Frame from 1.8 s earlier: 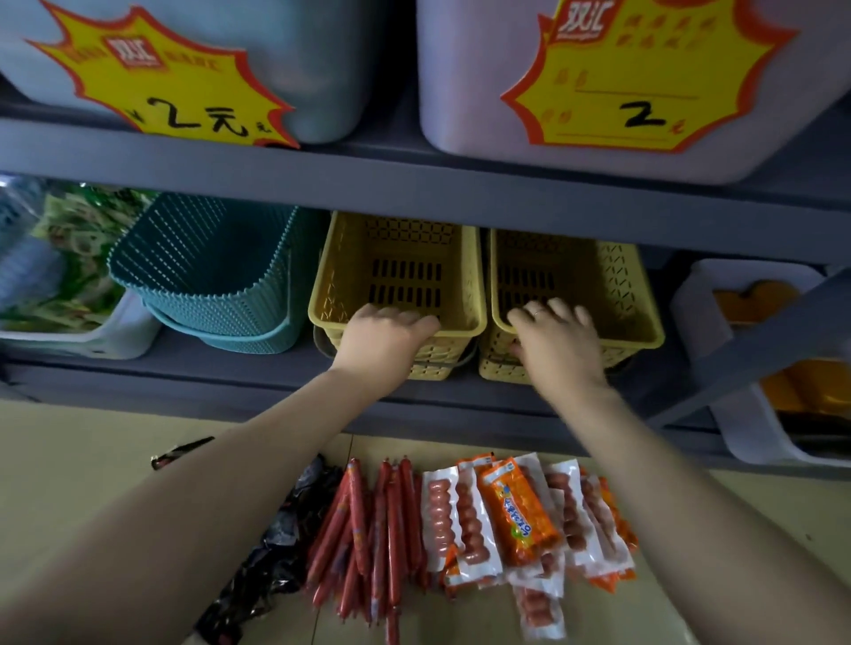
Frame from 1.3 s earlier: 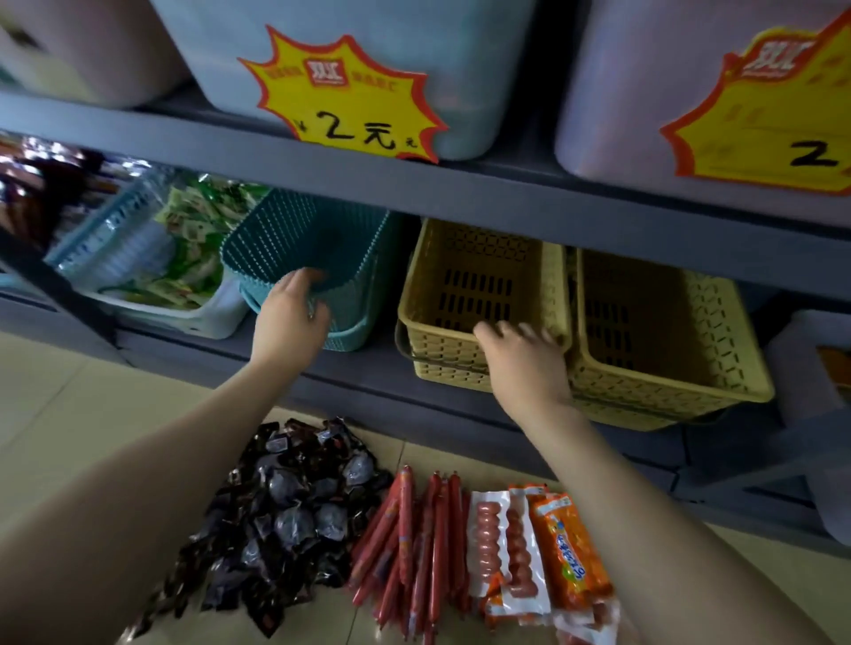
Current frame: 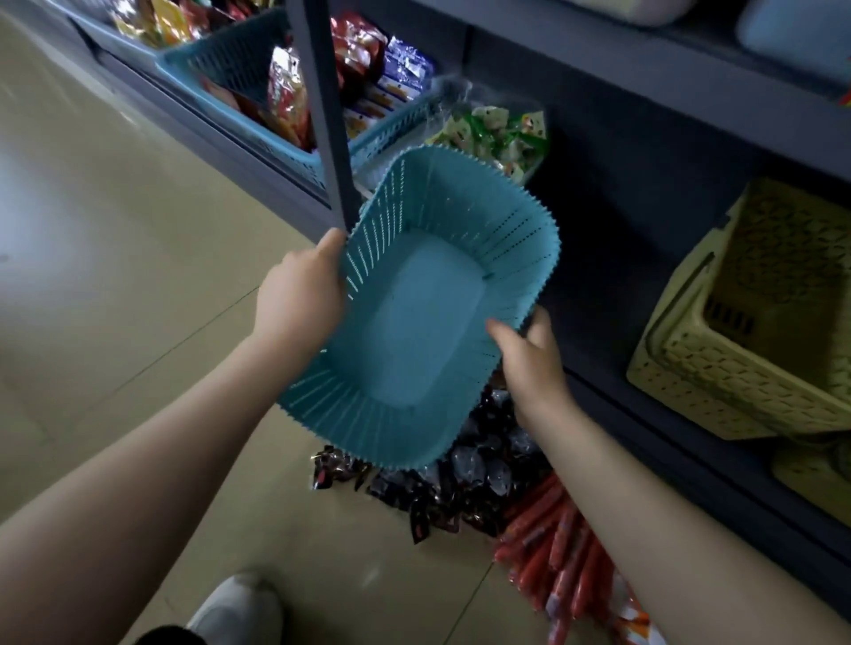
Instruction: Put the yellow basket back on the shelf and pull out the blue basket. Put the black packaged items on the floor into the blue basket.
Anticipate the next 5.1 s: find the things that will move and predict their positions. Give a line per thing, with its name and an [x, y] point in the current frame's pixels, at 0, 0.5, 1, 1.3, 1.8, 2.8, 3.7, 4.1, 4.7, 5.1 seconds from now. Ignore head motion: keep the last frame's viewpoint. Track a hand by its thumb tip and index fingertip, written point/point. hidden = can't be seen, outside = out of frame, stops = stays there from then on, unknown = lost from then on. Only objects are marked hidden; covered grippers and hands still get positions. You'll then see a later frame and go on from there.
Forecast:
blue plastic basket: [419, 306] [264, 339] [271, 332] [258, 321] stops
black snack packet: hidden hidden hidden hidden [395, 402] [242, 357] [242, 357] hidden hidden hidden
black snack packet: hidden hidden hidden hidden [461, 404] hidden [264, 397] stops
black snack packet: hidden hidden hidden hidden hidden hidden [357, 414] [261, 304] [247, 348] [247, 348]
black snack packet: hidden hidden hidden hidden hidden hidden [396, 392] [283, 299] [264, 302] [264, 302]
left hand: [330, 268]/[334, 244] [192, 286]/[209, 270] [246, 276]/[259, 252] [346, 355]/[370, 350] [400, 418]/[407, 385] [296, 359]/[309, 344] [353, 427]/[350, 404] [276, 309]/[253, 295] [309, 341]/[323, 325] [324, 520]/[332, 469]
right hand: [487, 316]/[501, 297] [345, 366]/[339, 370] [400, 406]/[411, 385] [390, 439]/[400, 407] [443, 398]/[446, 381] [396, 378]/[402, 368] [412, 417]/[413, 390] [312, 325]/[317, 296] [370, 443]/[389, 408] [358, 482]/[362, 427]

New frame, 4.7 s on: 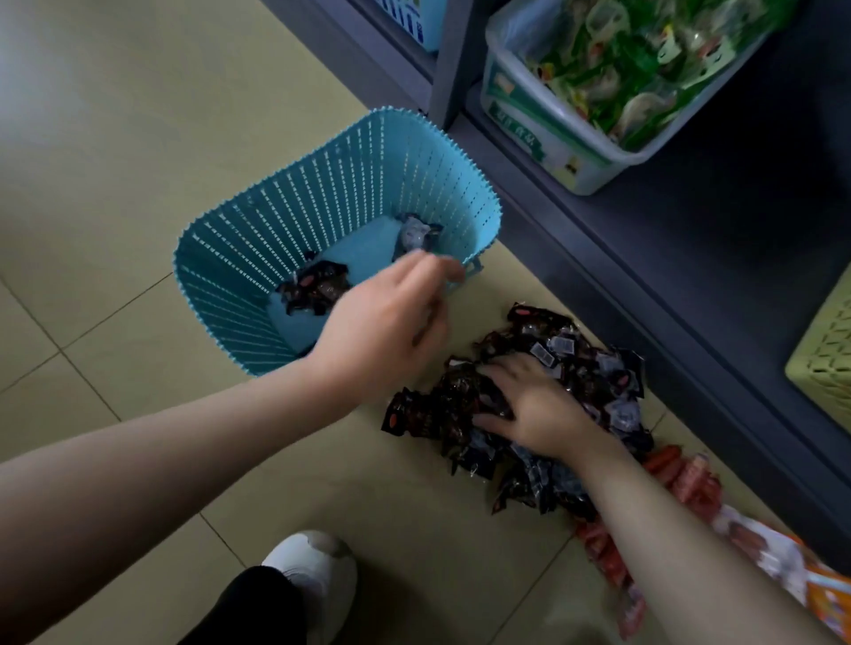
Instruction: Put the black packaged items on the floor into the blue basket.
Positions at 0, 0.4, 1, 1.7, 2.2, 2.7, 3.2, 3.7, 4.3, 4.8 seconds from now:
black snack packet: hidden [424, 416] [457, 387] [332, 283] [332, 283] [332, 283] hidden hidden hidden hidden
black snack packet: hidden [456, 382] [533, 315] hidden hidden hidden hidden hidden hidden hidden
black snack packet: hidden hidden hidden hidden [475, 378] [419, 424] [377, 277] hidden hidden hidden
black snack packet: hidden hidden hidden hidden [511, 368] [515, 351] [415, 245] hidden hidden hidden
black snack packet: hidden hidden hidden hidden hidden hidden hidden hidden [448, 431] [438, 286]
black snack packet: hidden hidden hidden hidden hidden hidden hidden hidden [527, 425] [533, 325]
left hand: [440, 301]/[454, 275] [399, 482]/[403, 423] [462, 420]/[465, 353] [436, 311]/[444, 277] [467, 419]/[488, 363] [409, 422]/[438, 389] [390, 271]/[364, 231] [482, 404]/[489, 395] [440, 453]/[459, 408] [455, 314]/[452, 228]
right hand: [466, 413]/[478, 364] [438, 445]/[439, 379] [503, 291]/[512, 286] [536, 335]/[540, 310] [518, 384]/[512, 343] [486, 360]/[512, 318] [413, 266]/[423, 213] [496, 492]/[482, 416] [516, 449]/[517, 382] [501, 332]/[519, 306]

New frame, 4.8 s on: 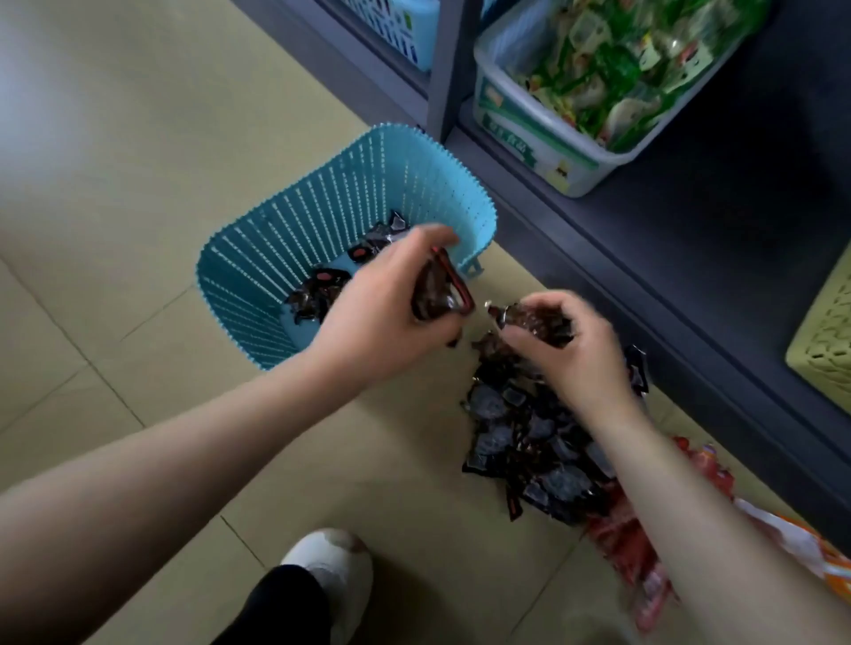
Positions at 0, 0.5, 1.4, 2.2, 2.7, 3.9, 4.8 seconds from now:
black snack packet: hidden hidden [477, 396] [377, 301] hidden hidden hidden
black snack packet: hidden hidden [493, 452] [427, 262] hidden hidden hidden
black snack packet: hidden hidden hidden hidden [500, 340] [383, 266] hidden
black snack packet: hidden hidden hidden hidden [532, 358] [448, 274] hidden
left hand: [457, 311]/[451, 233] [424, 296]/[440, 265] [471, 406]/[483, 374] [393, 312]/[382, 296] [492, 366]/[502, 348] [420, 283]/[380, 250] [520, 460]/[526, 431]
right hand: [502, 329]/[518, 304] [471, 251]/[496, 217] [481, 481]/[488, 416] [409, 278]/[435, 231] [531, 364]/[538, 334] [429, 281]/[440, 234] [559, 503]/[537, 451]

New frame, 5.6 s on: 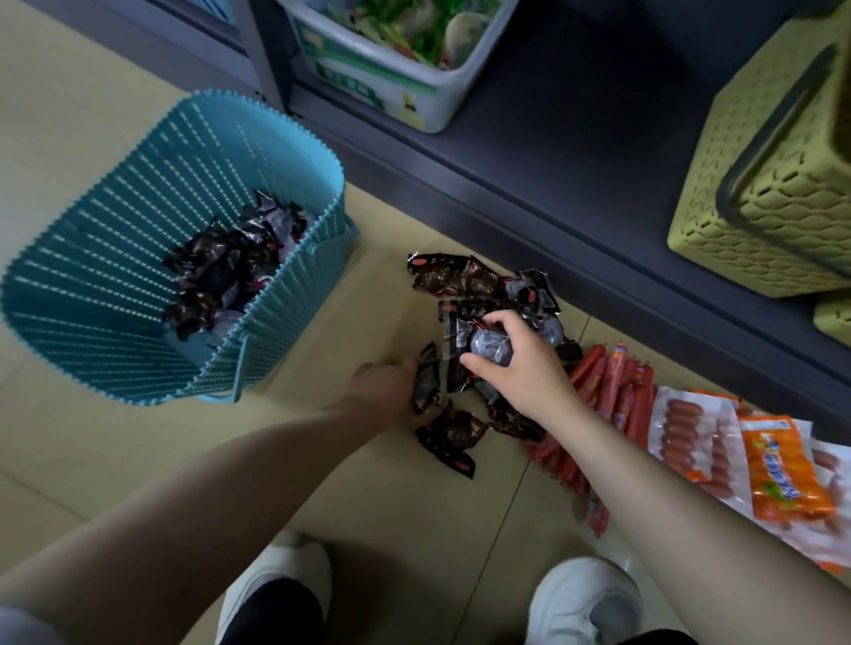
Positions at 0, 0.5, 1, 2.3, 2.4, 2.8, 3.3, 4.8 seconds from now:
black snack packet: [425, 379] [212, 258] hidden hidden hidden hidden hidden hidden
black snack packet: [484, 346] [302, 177] hidden hidden hidden hidden hidden hidden
black snack packet: [452, 439] [452, 439] [452, 439] [269, 285] [219, 270] hidden hidden hidden
black snack packet: hidden hidden [462, 324] [335, 223] [288, 224] hidden hidden hidden
black snack packet: hidden hidden hidden hidden hidden hidden [473, 369] [233, 293]
black snack packet: hidden hidden hidden hidden hidden hidden [509, 397] [262, 201]
left hand: [414, 389]/[410, 361] [238, 295]/[192, 294] [291, 316]/[304, 273] [317, 287]/[255, 238] [272, 266]/[201, 230] [254, 245]/[247, 233] [465, 381]/[481, 345] [252, 291]/[238, 277]
right hand: [458, 353]/[478, 320] [277, 184]/[300, 138] [463, 324]/[468, 299] [327, 244]/[308, 185] [297, 246]/[268, 185] [413, 309]/[399, 277] [505, 422]/[516, 347] [380, 245]/[374, 214]

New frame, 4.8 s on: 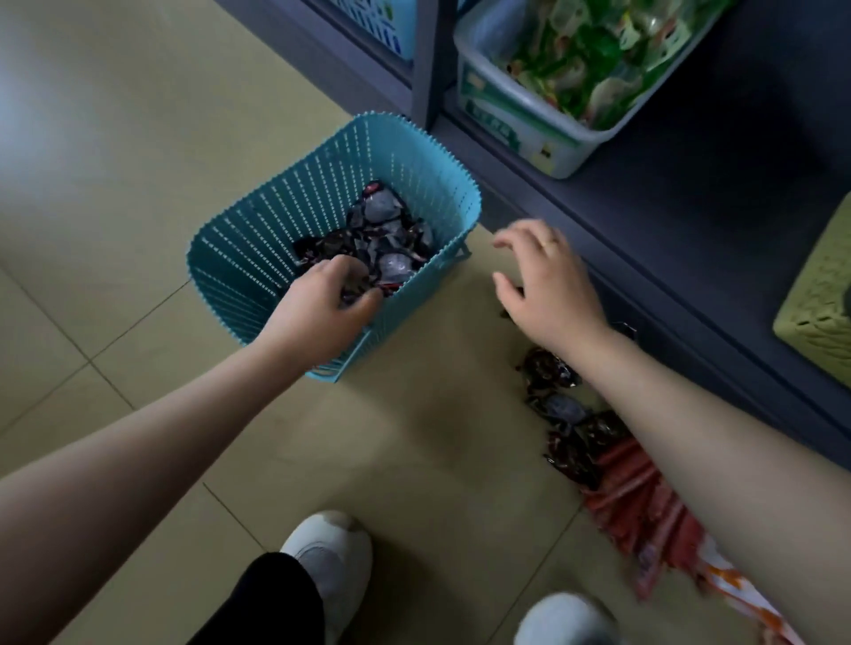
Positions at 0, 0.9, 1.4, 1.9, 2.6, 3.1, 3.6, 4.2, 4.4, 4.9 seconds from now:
black snack packet: hidden [522, 352] [435, 298] [388, 273] hidden hidden hidden hidden hidden hidden
black snack packet: hidden [613, 358] [479, 218] hidden hidden hidden hidden hidden hidden hidden
black snack packet: [572, 459] [572, 459] [572, 459] [572, 459] [576, 464] [517, 361] [373, 269] hidden hidden hidden
black snack packet: hidden hidden hidden hidden [605, 391] [558, 375] [411, 228] [356, 214] stops
black snack packet: [526, 303] [526, 303] [526, 303] [526, 303] [526, 303] [526, 303] [526, 303] [531, 299] [525, 294] [478, 334]
black snack packet: hidden hidden hidden hidden hidden hidden hidden [541, 377] [539, 388] [553, 298]
left hand: [379, 288]/[364, 272] [532, 378]/[547, 349] [457, 306]/[445, 268] [396, 286]/[375, 263] [573, 477]/[580, 431] [534, 373]/[525, 345] [381, 277]/[364, 246] [516, 322]/[523, 287] [521, 322]/[542, 277] [495, 341]/[488, 318]
right hand: [497, 271]/[496, 241] [595, 365]/[595, 344] [452, 239]/[482, 209] [518, 312]/[506, 301] [592, 403]/[613, 357] [546, 380]/[556, 360] [399, 247]/[414, 211] [537, 378]/[536, 339] [535, 389]/[542, 347] [531, 304]/[564, 277]

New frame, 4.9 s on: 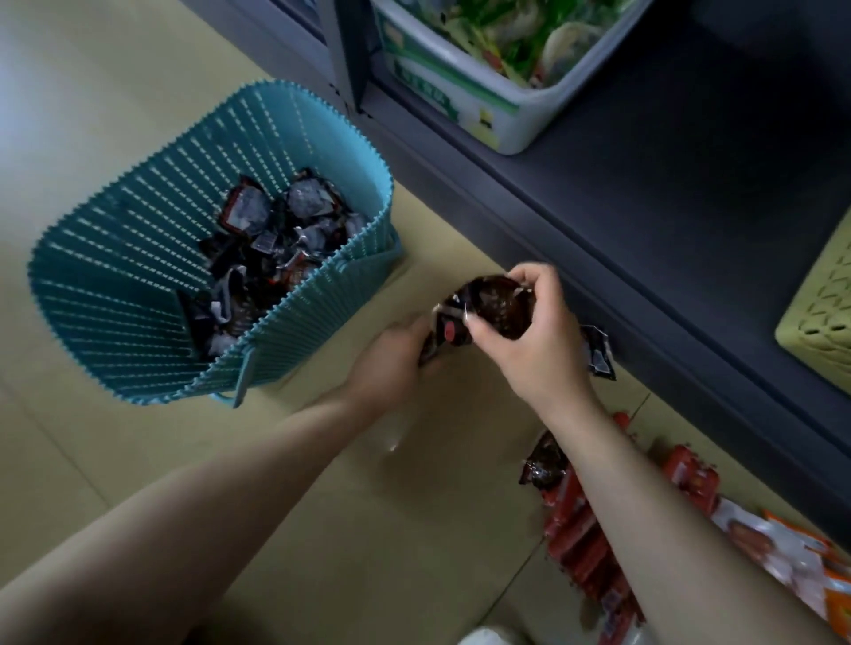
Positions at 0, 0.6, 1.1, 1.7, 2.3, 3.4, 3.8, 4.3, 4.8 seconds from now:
blue plastic basket: [219, 249] [219, 249] [219, 249] [219, 249] [219, 249] [219, 249] [219, 249] [227, 249] [375, 339]
black snack packet: [432, 342] [289, 196] hidden hidden hidden hidden hidden hidden hidden
black snack packet: [531, 323] [531, 323] [534, 326] [443, 350] [251, 231] hidden hidden hidden hidden
black snack packet: [597, 351] [597, 351] [565, 368] [516, 330] [298, 219] hidden hidden hidden hidden
black snack packet: [544, 461] [544, 461] [544, 461] [544, 461] [544, 461] [390, 275] [265, 263] hidden hidden
left hand: [443, 353]/[437, 326] [266, 200]/[257, 174] [514, 351]/[530, 312] [446, 364]/[450, 322] [235, 253]/[219, 195] [405, 260]/[401, 257] [253, 269]/[245, 229] [184, 268]/[203, 221] [277, 294]/[292, 262]
right hand: [463, 316]/[502, 282] [388, 237]/[392, 211] [536, 398]/[552, 345] [499, 332]/[506, 293] [379, 233]/[376, 205] [380, 323]/[441, 212] [346, 299]/[361, 295] [318, 268]/[334, 279] [495, 367]/[495, 360]

